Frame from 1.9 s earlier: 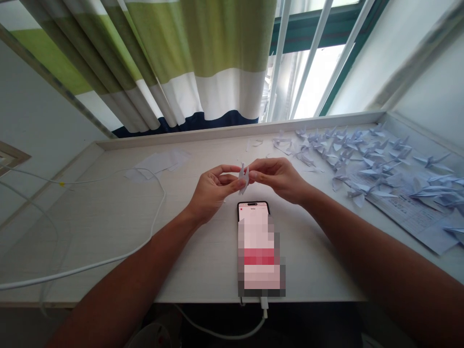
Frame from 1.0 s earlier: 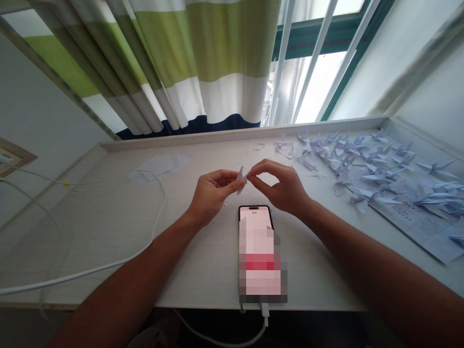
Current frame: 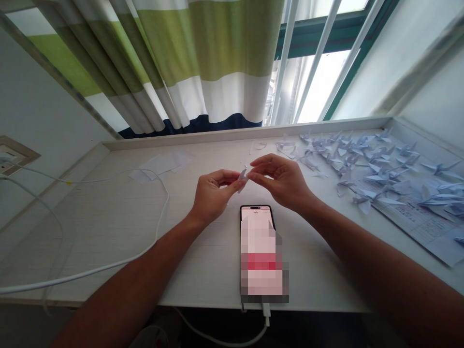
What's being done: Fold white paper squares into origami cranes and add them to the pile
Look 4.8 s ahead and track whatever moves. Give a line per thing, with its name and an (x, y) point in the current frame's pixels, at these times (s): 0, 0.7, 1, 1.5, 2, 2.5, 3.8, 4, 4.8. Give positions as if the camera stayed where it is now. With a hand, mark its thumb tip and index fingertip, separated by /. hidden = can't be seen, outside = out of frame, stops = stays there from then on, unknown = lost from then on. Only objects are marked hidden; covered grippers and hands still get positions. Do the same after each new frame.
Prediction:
white origami crane: (243, 179) (245, 182) (247, 184) (249, 186) (240, 170) (281, 198) (363, 144) (355, 142) hidden
left hand: (248, 181)/(245, 176) (252, 186)/(248, 181) (252, 189)/(250, 183) (252, 189)/(250, 187) (245, 170)/(242, 169) (282, 221)/(272, 186) (352, 146)/(360, 137) (346, 142)/(355, 134) (206, 170)/(208, 168)
right hand: (247, 177)/(250, 169) (247, 180)/(244, 177) (250, 178)/(245, 176) (251, 179)/(251, 181) (257, 161)/(255, 153) (292, 198)/(288, 187) (362, 157)/(366, 153) (361, 156)/(363, 154) (244, 210)/(245, 197)

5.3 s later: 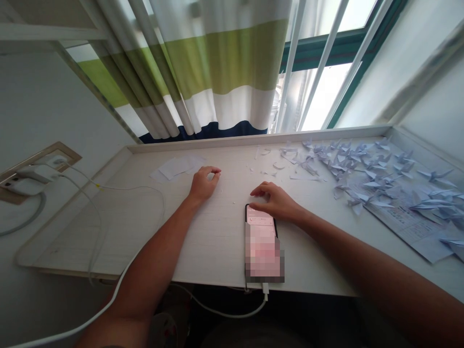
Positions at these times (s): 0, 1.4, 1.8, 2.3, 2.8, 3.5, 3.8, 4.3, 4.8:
white paper square: (174, 168) (182, 149) (249, 154) (268, 167) (261, 163) (271, 171) (271, 179) (267, 177) (264, 175)
left hand: (218, 173)/(221, 172) (174, 165)/(175, 156) (203, 174)/(204, 173) (262, 159)/(257, 159) (259, 163)/(254, 161) (261, 168)/(259, 166) (261, 168)/(258, 168) (258, 165)/(259, 163) (267, 172)/(265, 172)
right hand: (251, 204)/(251, 197) (187, 148)/(190, 136) (254, 146)/(259, 153) (281, 163)/(283, 152) (275, 167)/(276, 158) (280, 165)/(277, 161) (284, 166)/(277, 172) (273, 178)/(272, 172) (269, 180)/(267, 170)

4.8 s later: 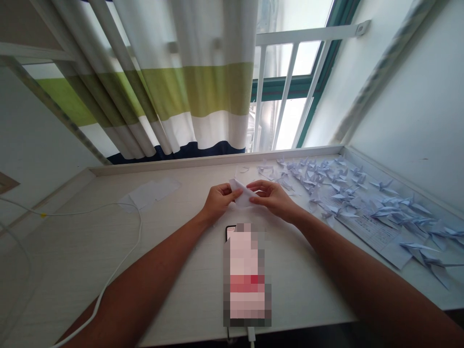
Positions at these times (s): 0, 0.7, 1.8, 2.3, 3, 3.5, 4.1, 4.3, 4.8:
white paper square: (242, 193) (249, 196) (259, 207) (260, 206) (262, 207) (264, 206) (263, 204) (264, 201) (258, 197)
left hand: (244, 190)/(243, 190) (254, 194)/(249, 195) (259, 206)/(257, 207) (259, 202)/(257, 207) (261, 206)/(259, 208) (262, 203)/(259, 208) (264, 201)/(258, 208) (264, 201)/(261, 205) (254, 192)/(253, 200)
right hand: (247, 199)/(245, 189) (250, 188)/(250, 190) (251, 186)/(252, 190) (256, 182)/(255, 187) (256, 183)/(256, 186) (259, 178)/(257, 182) (258, 179)/(257, 185) (258, 180)/(260, 189) (261, 177)/(258, 189)

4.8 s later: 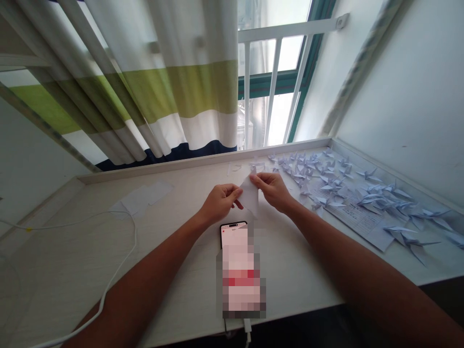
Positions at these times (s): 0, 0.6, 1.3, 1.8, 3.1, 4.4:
white paper square: (249, 194) (246, 193) (236, 201) (230, 186) (242, 183) (241, 201)
left hand: (245, 189)/(245, 197) (246, 187)/(247, 195) (238, 178)/(239, 184) (221, 163)/(223, 168) (238, 180)/(237, 183) (239, 190)/(241, 186)
right hand: (250, 175)/(249, 186) (245, 179)/(246, 191) (235, 188)/(240, 200) (240, 187)/(250, 202) (253, 175)/(252, 178) (243, 191)/(243, 193)

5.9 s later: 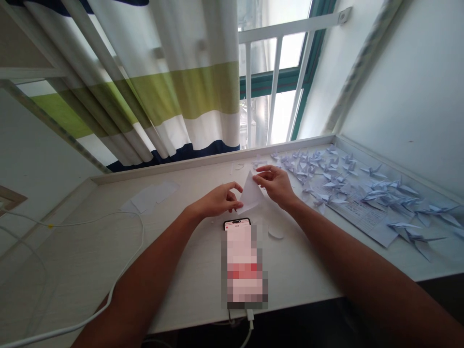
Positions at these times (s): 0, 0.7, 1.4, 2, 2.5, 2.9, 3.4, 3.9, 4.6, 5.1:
white paper square: (250, 194) (243, 181) (244, 193) (241, 194) (240, 192) (239, 192) (239, 193) (238, 189) (241, 202) (240, 195)
left hand: (245, 206)/(244, 195) (243, 187)/(243, 187) (242, 205)/(247, 202) (240, 210)/(248, 202) (238, 209)/(245, 198) (238, 209)/(245, 201) (238, 209)/(245, 201) (237, 208)/(249, 200) (234, 197)/(234, 197) (235, 190)/(235, 187)
right hand: (252, 177)/(255, 172) (248, 177)/(250, 183) (257, 198)/(248, 193) (251, 203)/(247, 202) (250, 201)/(247, 203) (249, 201)/(249, 205) (248, 197)/(245, 198) (247, 190)/(246, 188) (243, 195)/(243, 195) (240, 188)/(240, 182)

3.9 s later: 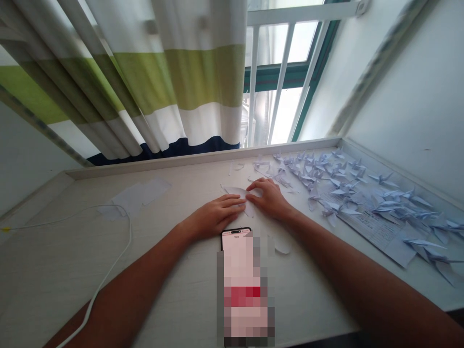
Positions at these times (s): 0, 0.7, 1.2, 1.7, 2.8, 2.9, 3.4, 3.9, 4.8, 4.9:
white paper square: (238, 192) (241, 208) (241, 200) (245, 202) (239, 212) (240, 213) (251, 195) (248, 186) (254, 199) (254, 199)
left hand: (237, 215)/(251, 207) (234, 202)/(233, 201) (235, 195)/(235, 190) (238, 196)/(235, 196) (240, 196)/(238, 203) (234, 188)/(231, 195) (240, 194)/(239, 201) (235, 188)/(236, 193) (244, 199)/(243, 201) (245, 199)/(243, 201)
right hand: (248, 194)/(247, 192) (244, 200)/(243, 199) (242, 193)/(241, 185) (242, 192)/(243, 183) (237, 203)/(235, 184) (238, 204)/(235, 183) (253, 185)/(255, 170) (248, 194)/(248, 182) (248, 193)/(253, 202) (248, 194)/(253, 203)

